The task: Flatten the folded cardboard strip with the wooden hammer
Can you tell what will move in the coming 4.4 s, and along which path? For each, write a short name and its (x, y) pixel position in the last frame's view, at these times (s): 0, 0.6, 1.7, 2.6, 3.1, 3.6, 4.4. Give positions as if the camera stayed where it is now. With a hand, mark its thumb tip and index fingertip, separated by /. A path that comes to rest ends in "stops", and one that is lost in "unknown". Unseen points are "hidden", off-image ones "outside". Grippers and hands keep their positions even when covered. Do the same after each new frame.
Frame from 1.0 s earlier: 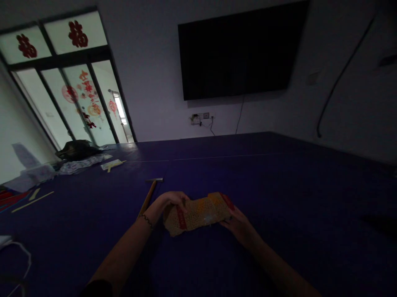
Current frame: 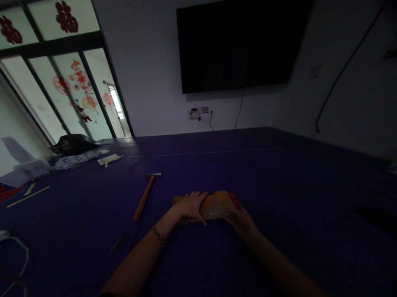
brown cardboard strip with red tape: (208, 206) (209, 207) (208, 207) (207, 206) (209, 208) (203, 219) (189, 209)
left hand: (207, 227)/(208, 194) (208, 227)/(210, 197) (209, 221)/(214, 211) (207, 217)/(211, 209) (200, 213)/(198, 202) (200, 216)/(191, 209) (202, 228)/(208, 225)
right hand: (227, 206)/(228, 196) (230, 207)/(227, 200) (222, 215)/(215, 207) (234, 207)/(231, 199) (214, 222)/(211, 218) (205, 225)/(207, 213) (199, 212)/(188, 211)

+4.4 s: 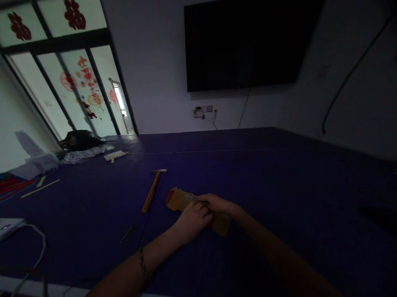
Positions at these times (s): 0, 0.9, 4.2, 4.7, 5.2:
thin metal nail: hidden hidden hidden (129, 224) (153, 230)
left hand: (208, 223)/(213, 220) (205, 220)/(207, 215) (122, 238)/(118, 248) (129, 229)/(123, 233) (153, 235)/(151, 224)

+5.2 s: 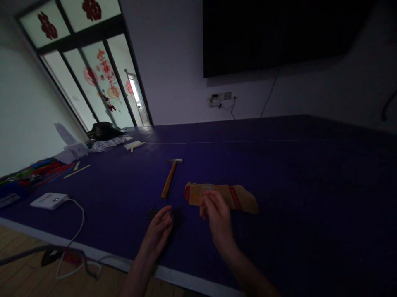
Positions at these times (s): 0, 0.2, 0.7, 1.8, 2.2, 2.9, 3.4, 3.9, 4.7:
wooden-handled hammer: (170, 177) (170, 177) (174, 174) (268, 182) (269, 188) (262, 193) (265, 205) (261, 211) (259, 213)
thin metal nail: (172, 214) (172, 211) (167, 205) (235, 186) (236, 189) stops
left hand: (172, 220)/(170, 210) (173, 221)/(168, 209) (172, 220)/(169, 216) (236, 188)/(236, 189) (237, 192)/(238, 195) stops
right hand: (203, 197)/(199, 198) (177, 187)/(176, 189) (168, 178)/(170, 181) (260, 195)/(257, 192) (259, 194)/(259, 198) (252, 199)/(253, 202) (262, 222)/(260, 222) (261, 233)/(256, 231) (258, 240)/(252, 237)

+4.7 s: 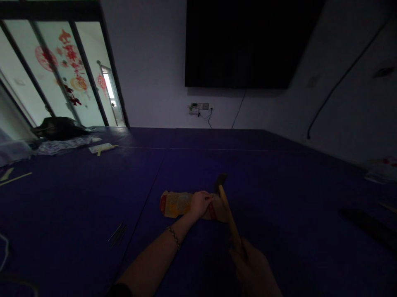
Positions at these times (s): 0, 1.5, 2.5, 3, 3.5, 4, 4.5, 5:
wooden-handled hammer: (231, 219) (253, 192) (248, 198) (248, 199) (248, 200) (238, 203) (233, 207) (234, 208)
thin metal nail: hidden hidden hidden hidden hidden (187, 187) (208, 198) (209, 199)
left hand: (213, 199)/(214, 199) (212, 201)/(214, 199) (164, 195)/(166, 196) (111, 235)/(110, 242) unknown
right hand: (230, 247)/(225, 243) (244, 203)/(249, 209) (240, 202)/(247, 210) (240, 202)/(246, 209) (240, 202)/(245, 208) (229, 204)/(225, 200) (223, 207)/(218, 203) (222, 209)/(218, 205)

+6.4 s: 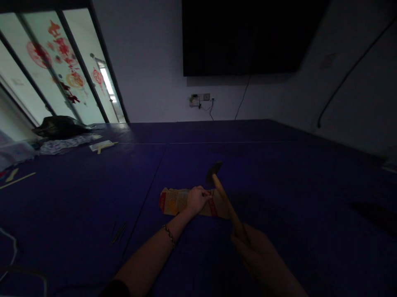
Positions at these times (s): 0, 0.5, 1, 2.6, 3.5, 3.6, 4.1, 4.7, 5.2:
wooden-handled hammer: (231, 211) (228, 215) (229, 218) (246, 201) (239, 204) (239, 204) (236, 205) stops
thin metal nail: hidden hidden hidden hidden hidden (157, 206) (204, 189) (206, 194) (207, 193)
left hand: (211, 197)/(211, 198) (212, 198)/(211, 198) (212, 197)/(212, 197) (109, 231)/(107, 235) unknown
right hand: (230, 238)/(231, 242) (230, 241)/(230, 246) (231, 245)/(231, 249) (241, 203)/(248, 214) (232, 206)/(236, 212) (233, 206)/(235, 212) (230, 207)/(230, 210) (231, 209)/(231, 212) (229, 209)/(232, 215)

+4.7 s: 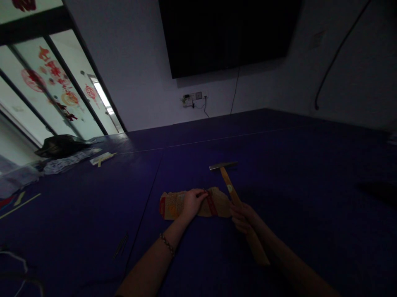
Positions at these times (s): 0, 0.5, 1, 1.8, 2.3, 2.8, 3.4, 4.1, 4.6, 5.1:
wooden-handled hammer: (237, 204) (237, 205) (236, 204) (234, 204) (233, 204) (233, 205) (233, 205) (233, 206) (223, 214) (221, 217)
right hand: (231, 206)/(233, 209) (229, 206)/(234, 212) (229, 207)/(233, 211) (228, 208)/(233, 213) (227, 210)/(232, 213) (227, 209)/(231, 212) (227, 209)/(231, 214) (225, 210)/(230, 214) (229, 240)/(232, 246) (225, 241)/(228, 247)

